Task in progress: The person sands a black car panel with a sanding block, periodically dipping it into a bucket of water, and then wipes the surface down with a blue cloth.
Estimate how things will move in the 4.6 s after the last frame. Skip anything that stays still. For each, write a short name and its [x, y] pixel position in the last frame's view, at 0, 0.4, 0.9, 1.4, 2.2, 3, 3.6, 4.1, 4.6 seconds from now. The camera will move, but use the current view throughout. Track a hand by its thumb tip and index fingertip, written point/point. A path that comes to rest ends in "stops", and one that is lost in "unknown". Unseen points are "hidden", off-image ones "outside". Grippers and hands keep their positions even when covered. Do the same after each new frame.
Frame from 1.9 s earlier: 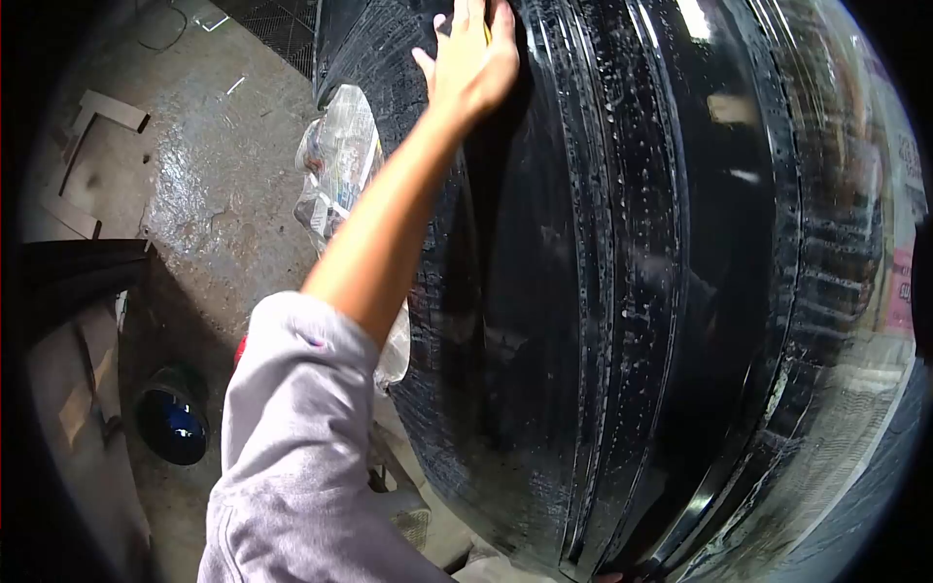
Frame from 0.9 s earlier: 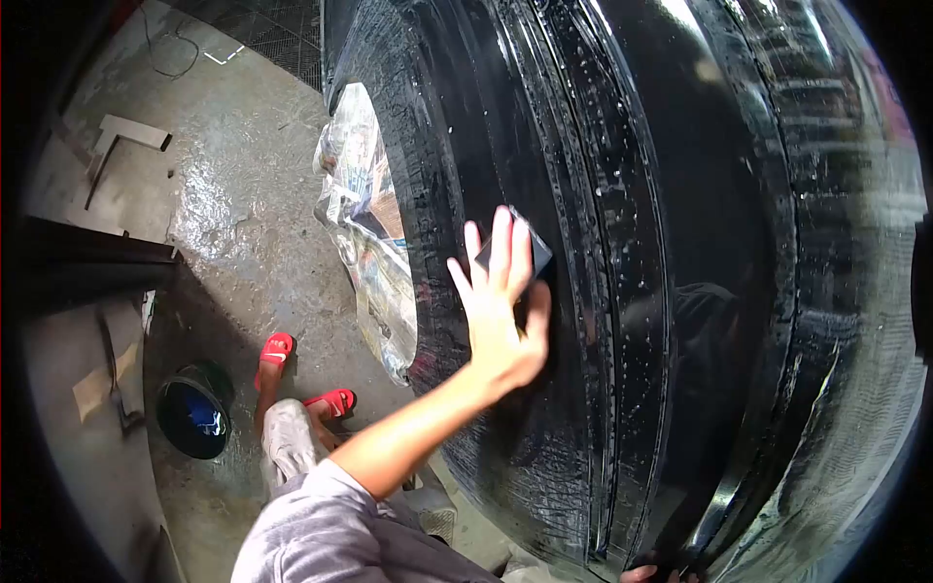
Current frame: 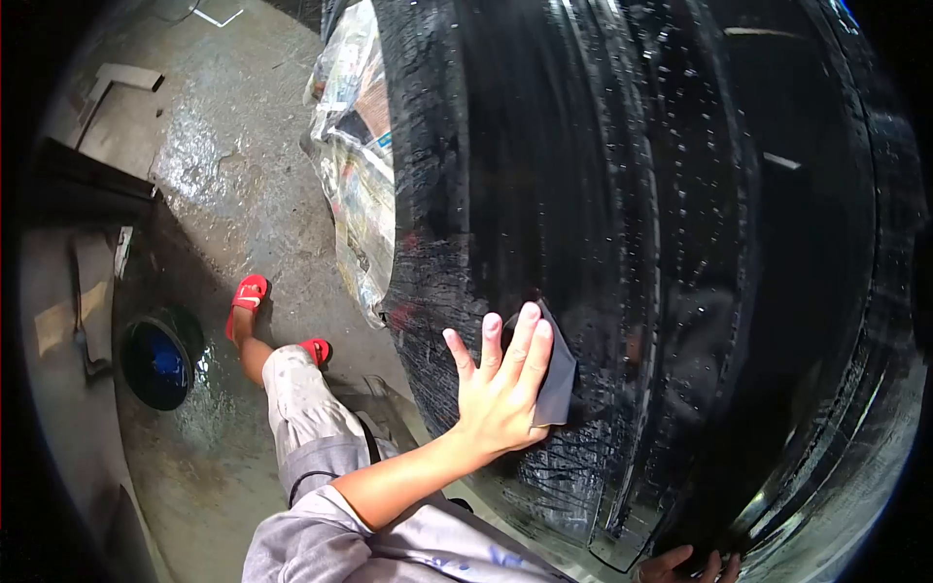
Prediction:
yellow sanding block wrapped in dark sandpaper: [545, 364] [506, 364] [508, 325] [525, 168] [522, 372] [555, 286] [547, 95] [576, 139] [569, 208]
left hand: [544, 379]/[537, 319] [507, 387]/[489, 318] [515, 359]/[489, 279] [542, 185]/[500, 108] [532, 401]/[513, 331] [563, 319]/[546, 239] [563, 136]/[549, 75] [587, 183]/[571, 90] [587, 259]/[564, 144]
right hand: [698, 544]/[721, 552] [696, 542]/[719, 550] [693, 541]/[721, 547] [695, 542]/[722, 549] [699, 542]/[725, 548] [698, 522]/[725, 529] [704, 516]/[737, 529] [702, 522]/[739, 521] [701, 509]/[734, 517]

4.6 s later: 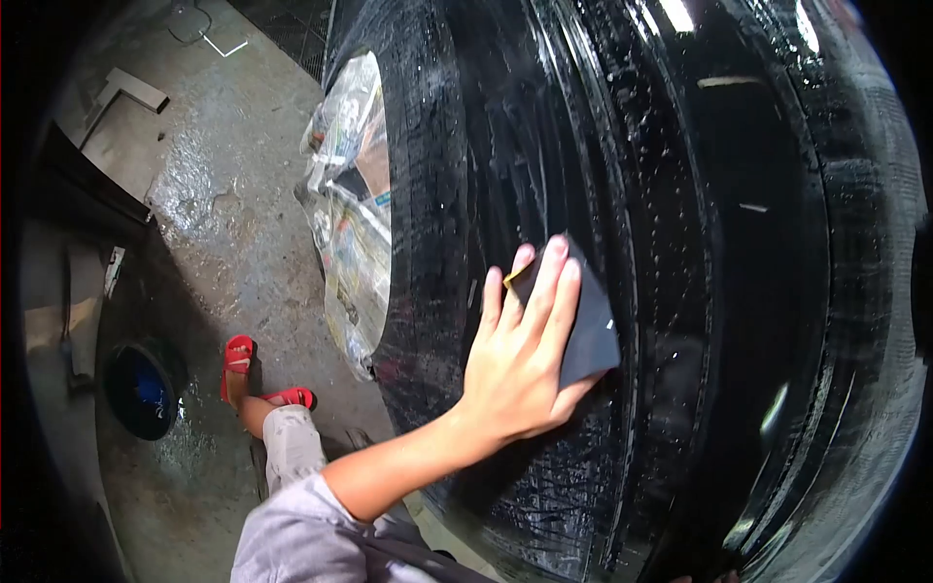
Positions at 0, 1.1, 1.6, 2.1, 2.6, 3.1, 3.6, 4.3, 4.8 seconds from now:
yellow sanding block wrapped in dark sandpaper: [574, 312] hidden hidden hidden [467, 93] [505, 117] [417, 483] [154, 365] [145, 394]

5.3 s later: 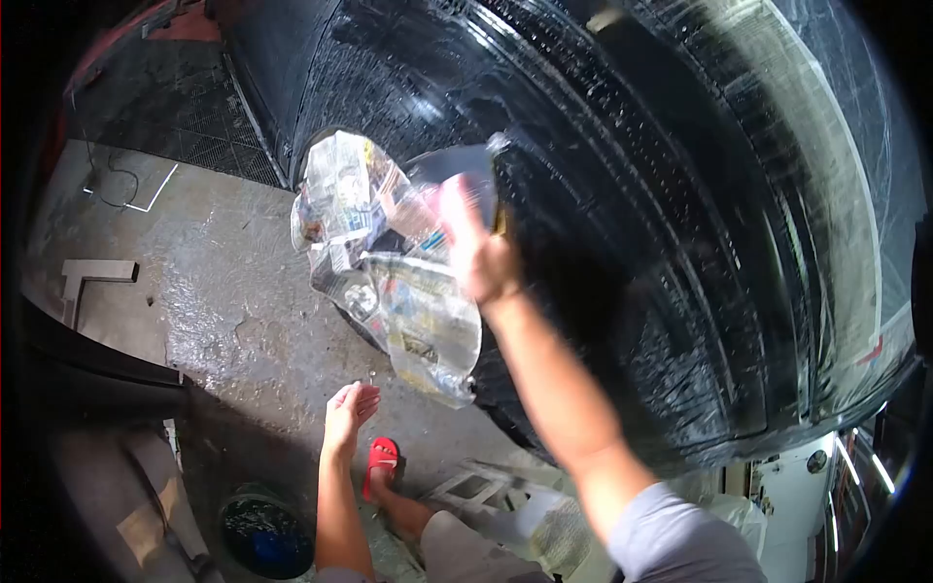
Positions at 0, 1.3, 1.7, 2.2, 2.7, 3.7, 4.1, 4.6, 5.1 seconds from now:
yellow sanding block wrapped in dark sandpaper: [464, 187] [422, 54] [437, 68] [397, 29] [428, 132] [356, 444] [277, 530] [273, 525] [282, 324]
left hand: [355, 380]/[371, 387] [283, 428]/[288, 431] [267, 461]/[271, 463] [266, 471]/[269, 473] [263, 472]/[267, 474] [375, 468]/[356, 456] [333, 577]/[328, 573] outside [307, 347]/[304, 329]
right hand: [445, 192]/[436, 179] [443, 54]/[430, 17] [451, 74]/[444, 31] [408, 36]/outside [457, 155]/[443, 107] [353, 450]/[350, 450] [287, 534]/[277, 524] [279, 530]/[276, 528] [278, 298]/[247, 305]

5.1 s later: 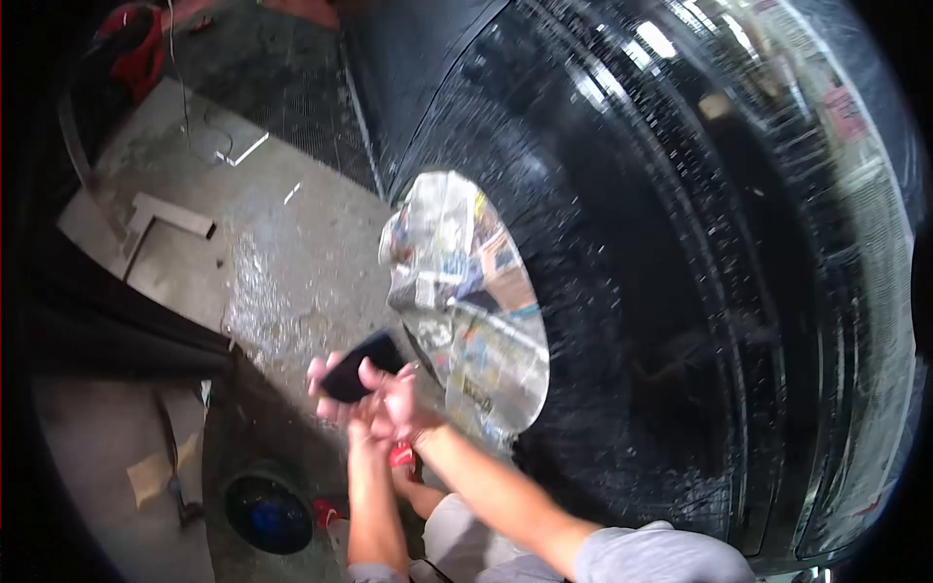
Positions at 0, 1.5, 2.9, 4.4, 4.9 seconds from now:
yellow sanding block wrapped in dark sandpaper: [360, 369] [584, 169] [570, 163] [477, 326] [552, 342]
left hand: [376, 388]/[377, 368] [289, 379]/[292, 383] [323, 354]/[328, 359] [462, 337]/[459, 323] [551, 346]/[563, 338]
right hand: [366, 360]/[332, 354] [577, 167]/[593, 122] [561, 169]/[566, 118] [472, 331]/[466, 329] [583, 336]/[572, 334]

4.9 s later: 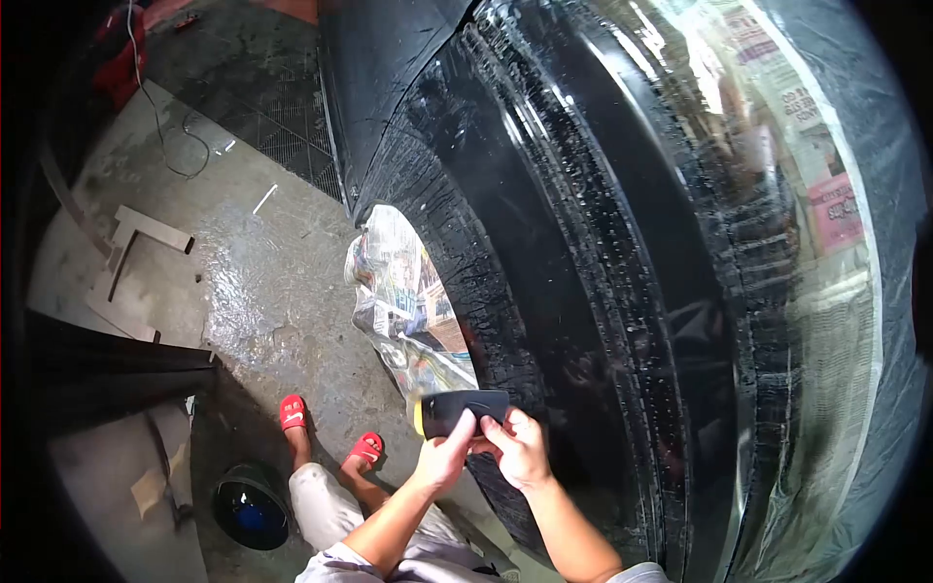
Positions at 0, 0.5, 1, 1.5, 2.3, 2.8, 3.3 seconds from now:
yellow sanding block wrapped in dark sandpaper: [462, 412] [496, 397] [527, 294] [503, 234] [504, 192] [479, 97] [482, 100]
left hand: [461, 416]/[476, 405] [498, 396]/[506, 380] [543, 309]/[515, 261] [524, 241]/[491, 200] [514, 193]/[495, 149] [510, 129]/[481, 93] [510, 123]/[482, 90]
right hand: [488, 412]/[481, 407] [530, 397]/[525, 411] [769, 378]/[768, 367] [762, 389]/[794, 379] stops

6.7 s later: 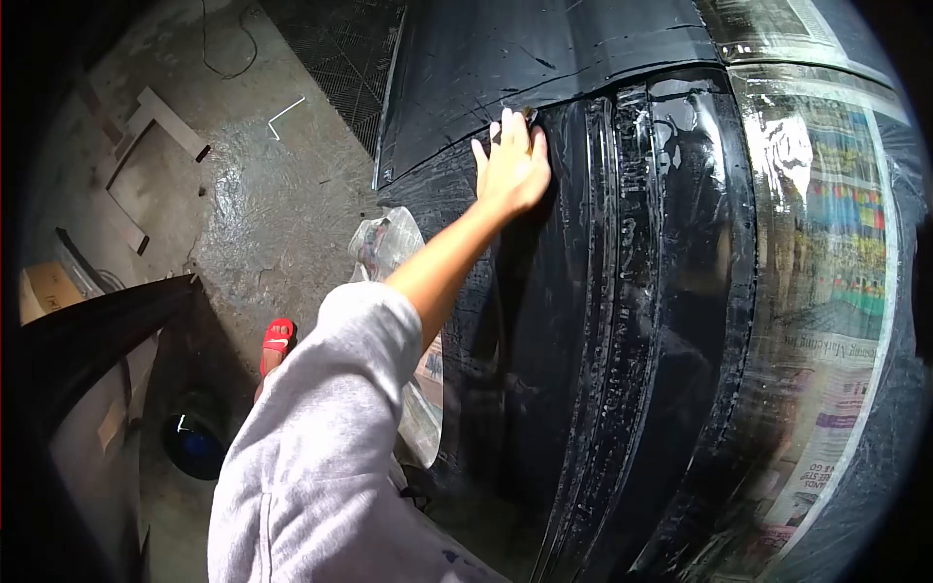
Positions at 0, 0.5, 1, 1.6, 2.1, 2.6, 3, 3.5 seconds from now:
yellow sanding block wrapped in dark sandpaper: hidden hidden [526, 225] [439, 519] [344, 550] [290, 546] [229, 529] [223, 535]

